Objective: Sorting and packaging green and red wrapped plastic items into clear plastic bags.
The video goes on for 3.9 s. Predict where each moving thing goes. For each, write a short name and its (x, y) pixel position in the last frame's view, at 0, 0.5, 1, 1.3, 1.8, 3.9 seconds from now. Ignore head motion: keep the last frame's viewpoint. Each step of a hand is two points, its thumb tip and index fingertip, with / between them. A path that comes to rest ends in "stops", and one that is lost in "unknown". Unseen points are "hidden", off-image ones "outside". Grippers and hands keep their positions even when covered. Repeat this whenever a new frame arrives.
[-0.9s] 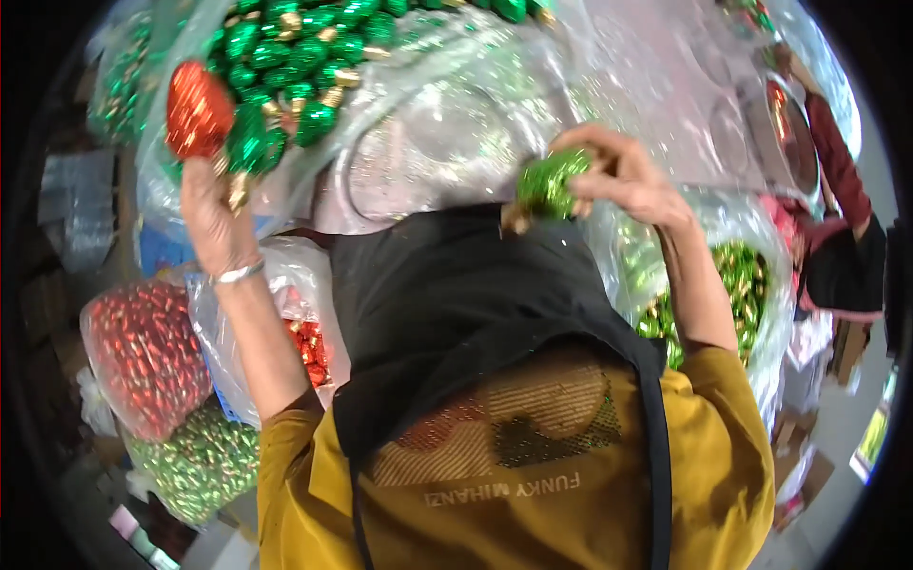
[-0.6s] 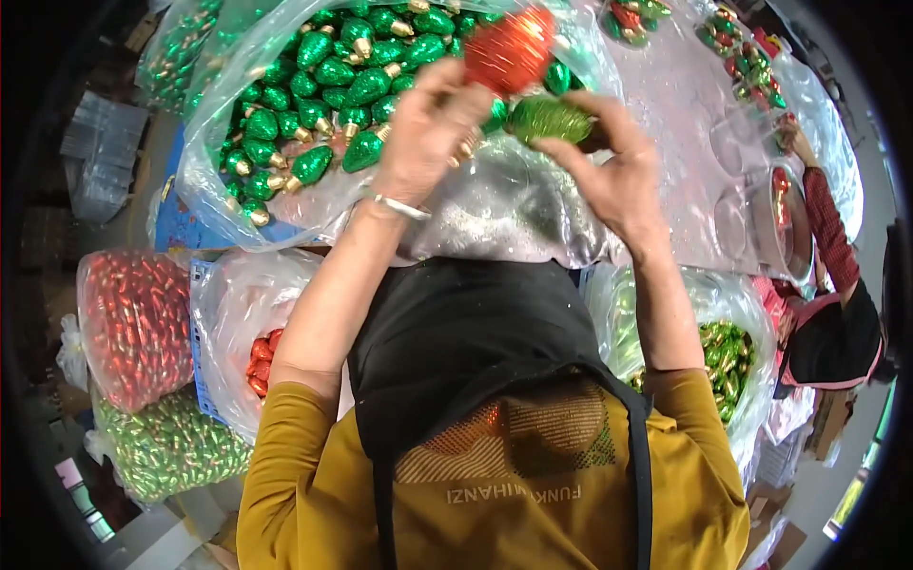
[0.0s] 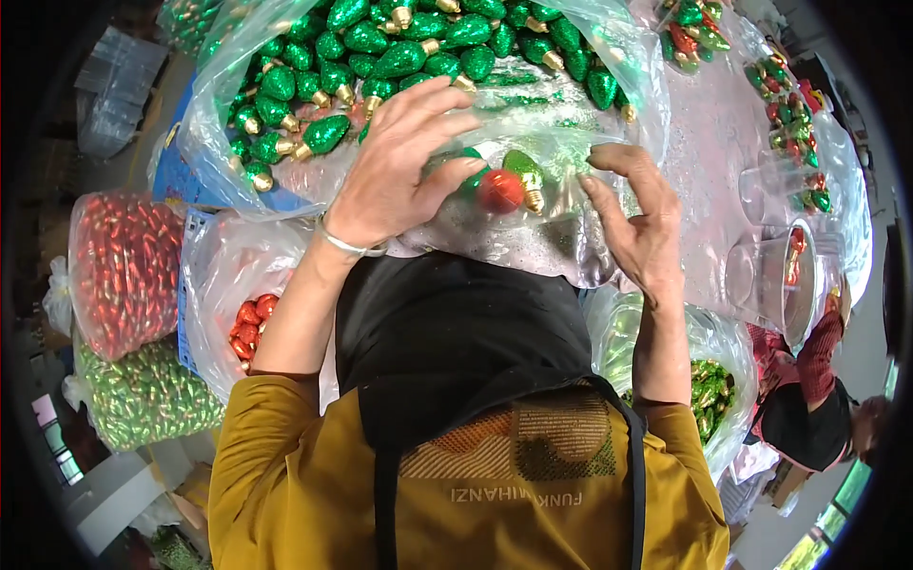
lime green glitter bulb ornament: (524, 175) (524, 175) (502, 156) (502, 150) hidden (486, 179)
left hand: (479, 167)/(483, 125) (454, 187)/(461, 169) (452, 175)/(461, 165) (456, 168)/(466, 160) (456, 161)/(466, 154) (308, 327)/(302, 322)
right hand: (586, 186)/(596, 161) (509, 160)/(511, 150) (504, 202)/(503, 195) (514, 191)/(517, 183) (527, 170)/(518, 161) (697, 303)/(692, 302)

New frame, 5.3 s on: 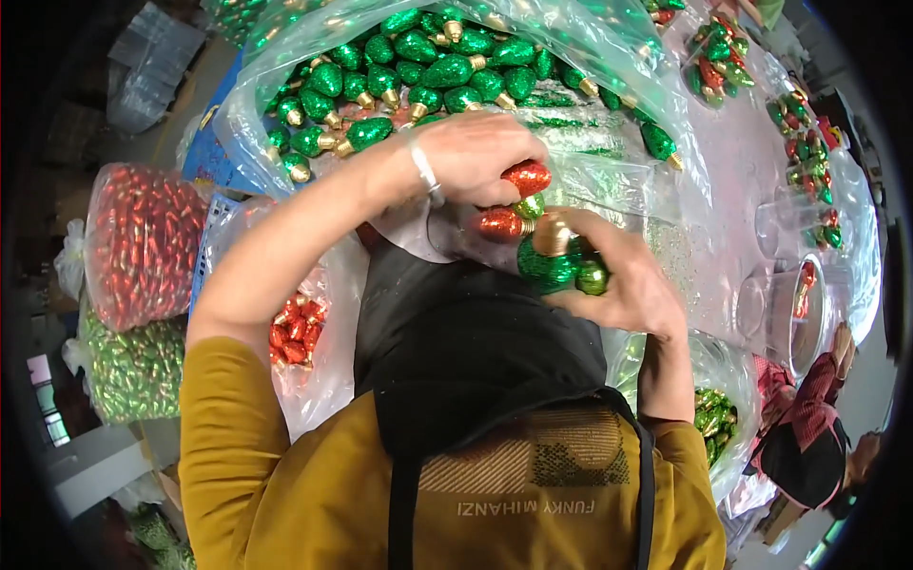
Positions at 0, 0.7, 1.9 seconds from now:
red glitter bulb ornament: (525, 178) (500, 176) (524, 174)
dark green glitter bulb ornament: (549, 258) (550, 254) (526, 212)
lime green glitter bulb ornament: (592, 276) (595, 252) (597, 191)
left hand: (519, 192)/(538, 163) (487, 175)/(487, 159) (501, 167)/(516, 159)
right hand: (562, 292)/(561, 217) (567, 280)/(551, 215) (518, 191)/(529, 183)

